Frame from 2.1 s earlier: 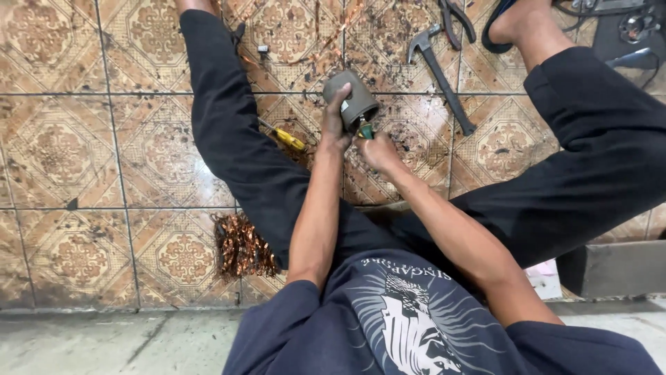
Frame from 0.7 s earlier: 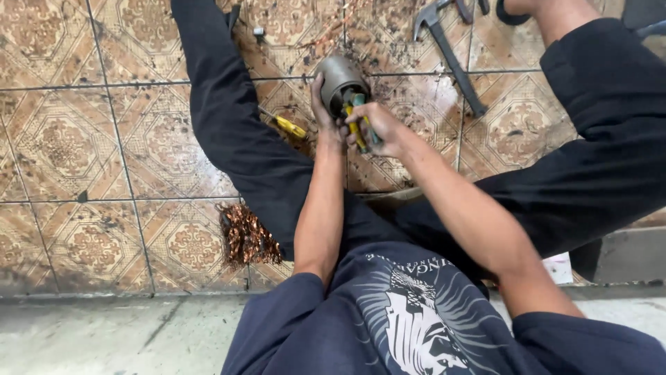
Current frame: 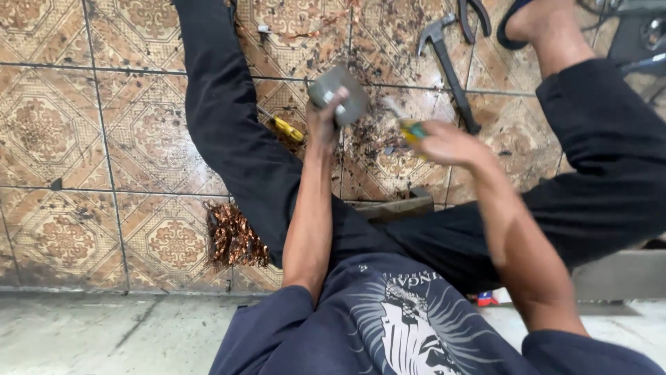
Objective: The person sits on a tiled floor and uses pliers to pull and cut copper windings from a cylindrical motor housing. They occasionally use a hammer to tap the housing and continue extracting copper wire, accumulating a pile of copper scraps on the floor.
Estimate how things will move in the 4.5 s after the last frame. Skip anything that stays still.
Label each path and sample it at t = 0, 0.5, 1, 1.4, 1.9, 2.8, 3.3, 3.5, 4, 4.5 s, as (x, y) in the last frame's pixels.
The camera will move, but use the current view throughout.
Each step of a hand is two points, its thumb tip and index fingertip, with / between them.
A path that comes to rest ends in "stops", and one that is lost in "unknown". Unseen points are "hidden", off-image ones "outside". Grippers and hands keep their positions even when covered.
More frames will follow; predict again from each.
gray cylindrical motor housing: (339, 96) (370, 99) (377, 97) (387, 94) (396, 102) (373, 127) (385, 139) (383, 139) (383, 149) (381, 158)
yellow and green handled pliers: (408, 125) (435, 93) (452, 76) (468, 48) (440, 95) (433, 143) (448, 148) (450, 151) (453, 157) (449, 149)
long crinkled copper wire strand: (312, 31) (415, 34) (452, 9) outside (431, 33) (430, 65) (454, 75) (456, 79) (454, 86) (446, 74)
left hand: (346, 87)/(327, 85) (395, 122)/(354, 74) (390, 121)/(364, 73) (400, 118)/(376, 72) (410, 129)/(383, 83) (380, 161)/(377, 96) (385, 166)/(395, 122) (379, 166)/(393, 122) (390, 178)/(389, 127) (376, 194)/(382, 120)
right hand: (404, 151)/(403, 144) (452, 124)/(445, 80) (447, 107)/(439, 99) (454, 80)/(448, 70) (456, 119)/(443, 71) (430, 165)/(438, 169) (442, 170)/(461, 174) (440, 172)/(456, 182) (449, 176)/(452, 172) (441, 168)/(459, 176)

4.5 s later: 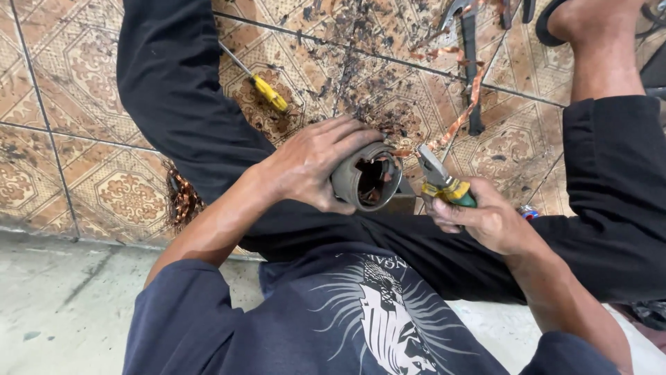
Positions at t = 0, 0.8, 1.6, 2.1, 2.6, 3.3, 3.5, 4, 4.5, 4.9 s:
gray cylindrical motor housing: (367, 176) (364, 176) (368, 179) (359, 179) (369, 163) (380, 156) (380, 152) (383, 148) (382, 152) (372, 129)
yellow and green handled pliers: (445, 185) (422, 186) (423, 190) (439, 174) (431, 165) (431, 151) (428, 149) (411, 182) (444, 189) (446, 129)
long crinkled copper wire strand: (468, 109) (433, 115) (431, 111) (428, 107) (434, 86) (433, 82) (430, 79) (408, 82) (422, 86) (375, 62)
left hand: (353, 213)/(377, 132) (355, 208)/(367, 141) (372, 217)/(374, 148) (359, 216)/(364, 143) (368, 198)/(370, 126) (380, 190)/(373, 120) (381, 186)/(375, 117) (396, 183)/(386, 113) (391, 195)/(383, 113) (395, 170)/(368, 91)
right hand: (431, 207)/(448, 217) (415, 207)/(415, 177) (445, 215)/(445, 200) (450, 192)/(442, 161) (432, 185)/(431, 144) (433, 170)/(435, 125) (430, 170)/(434, 126) (433, 199)/(415, 138) (460, 215)/(444, 140) (437, 146)/(432, 145)

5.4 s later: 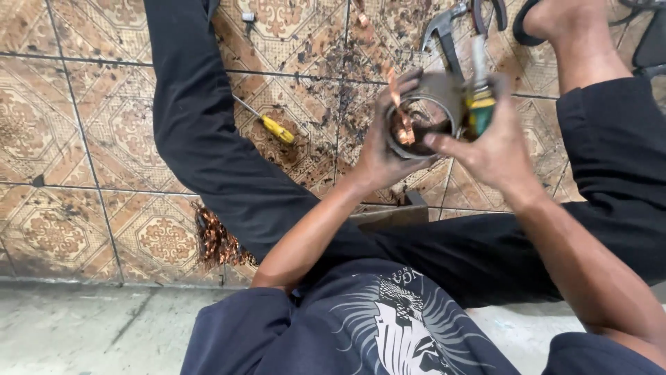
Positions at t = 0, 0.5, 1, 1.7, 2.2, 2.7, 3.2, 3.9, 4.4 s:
gray cylindrical motor housing: (425, 118) (509, 74) (403, 77) (366, 101) (365, 111) (364, 121) (364, 111) (389, 129) (372, 121)
yellow and green handled pliers: (479, 96) (527, 97) (534, 84) (405, 201) (406, 194) (405, 192) (397, 183) (416, 195) (403, 180)
long crinkled copper wire strand: (389, 75) (426, 105) (317, 73) (286, 86) (288, 89) (287, 91) (292, 89) (301, 93) (300, 99)
left hand: (443, 152)/(410, 83) (425, 120)/(421, 84) (399, 59)/(410, 61) (337, 99)/(377, 69) (334, 117)/(381, 83) (330, 127)/(401, 91) (343, 114)/(386, 84) (383, 123)/(393, 105) (360, 103)/(377, 105)
right hand: (422, 143)/(467, 91) (487, 114)/(556, 56) (498, 110)/(536, 51) (400, 221)/(397, 209) (389, 210)/(386, 204) (396, 207)/(393, 204) (391, 187)/(393, 201) (417, 188)/(410, 206) (398, 191)/(419, 171)

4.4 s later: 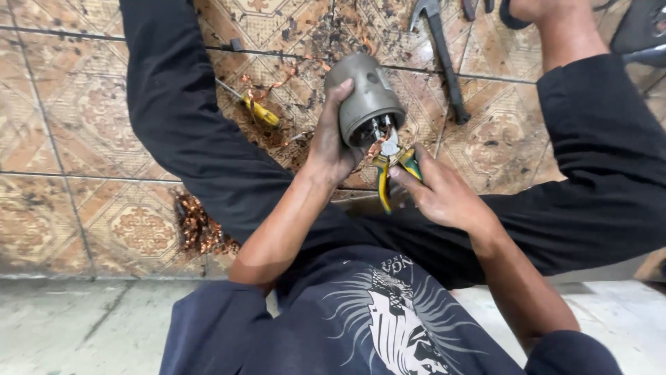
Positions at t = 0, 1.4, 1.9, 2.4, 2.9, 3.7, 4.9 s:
gray cylindrical motor housing: (364, 99) (352, 101) (368, 118) (362, 102) (348, 104) (350, 106) (349, 112)
yellow and green handled pliers: (394, 161) (405, 142) (414, 181) (401, 148) (429, 159) (381, 174) (379, 173)
long crinkled copper wire strand: (289, 73) (287, 90) (295, 86) (305, 75) (397, 91) (409, 88) (420, 87)
left hand: (353, 78)/(369, 83) (339, 83)/(357, 87) (375, 108)/(375, 89) (359, 83)/(354, 83) (321, 87)/(351, 89) (326, 90)/(350, 84) (337, 104)/(341, 87)
right hand: (390, 171)/(410, 153) (402, 153)/(420, 166) (420, 182)/(427, 208) (391, 156)/(407, 162) (436, 172)/(439, 173) (398, 161)/(405, 194) (376, 168)/(390, 192)

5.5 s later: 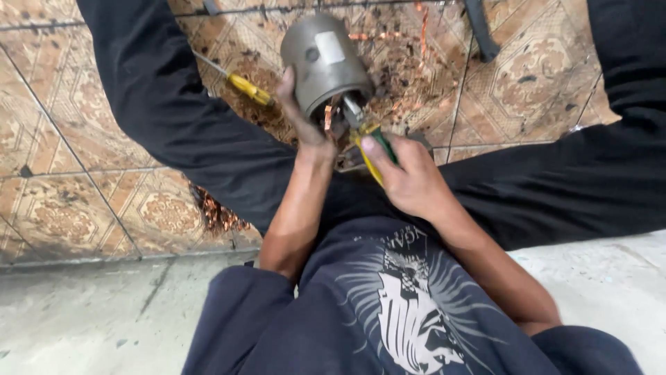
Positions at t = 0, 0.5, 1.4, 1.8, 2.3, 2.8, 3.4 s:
gray cylindrical motor housing: (326, 66) (306, 65) (314, 83) (330, 82) (312, 60) (315, 62) (292, 55)
yellow and green handled pliers: (365, 133) (367, 154) (352, 159) (358, 152) (360, 117) (369, 135) (390, 127)
long crinkled copper wire strand: (421, 36) (430, 37) (424, 36) (426, 38) (444, 32) (437, 31) (407, 44)
left hand: (290, 74)/(336, 46) (265, 79)/(318, 37) (283, 78)/(324, 41) (317, 87)/(311, 53) (303, 71)/(281, 42) (288, 59)/(309, 41) (246, 40)/(308, 20)
right hand: (366, 140)/(380, 161) (385, 151)/(378, 178) (367, 143)/(376, 181) (355, 140)/(362, 171) (349, 129)/(367, 140) (364, 121)/(369, 151) (404, 135)/(414, 159)

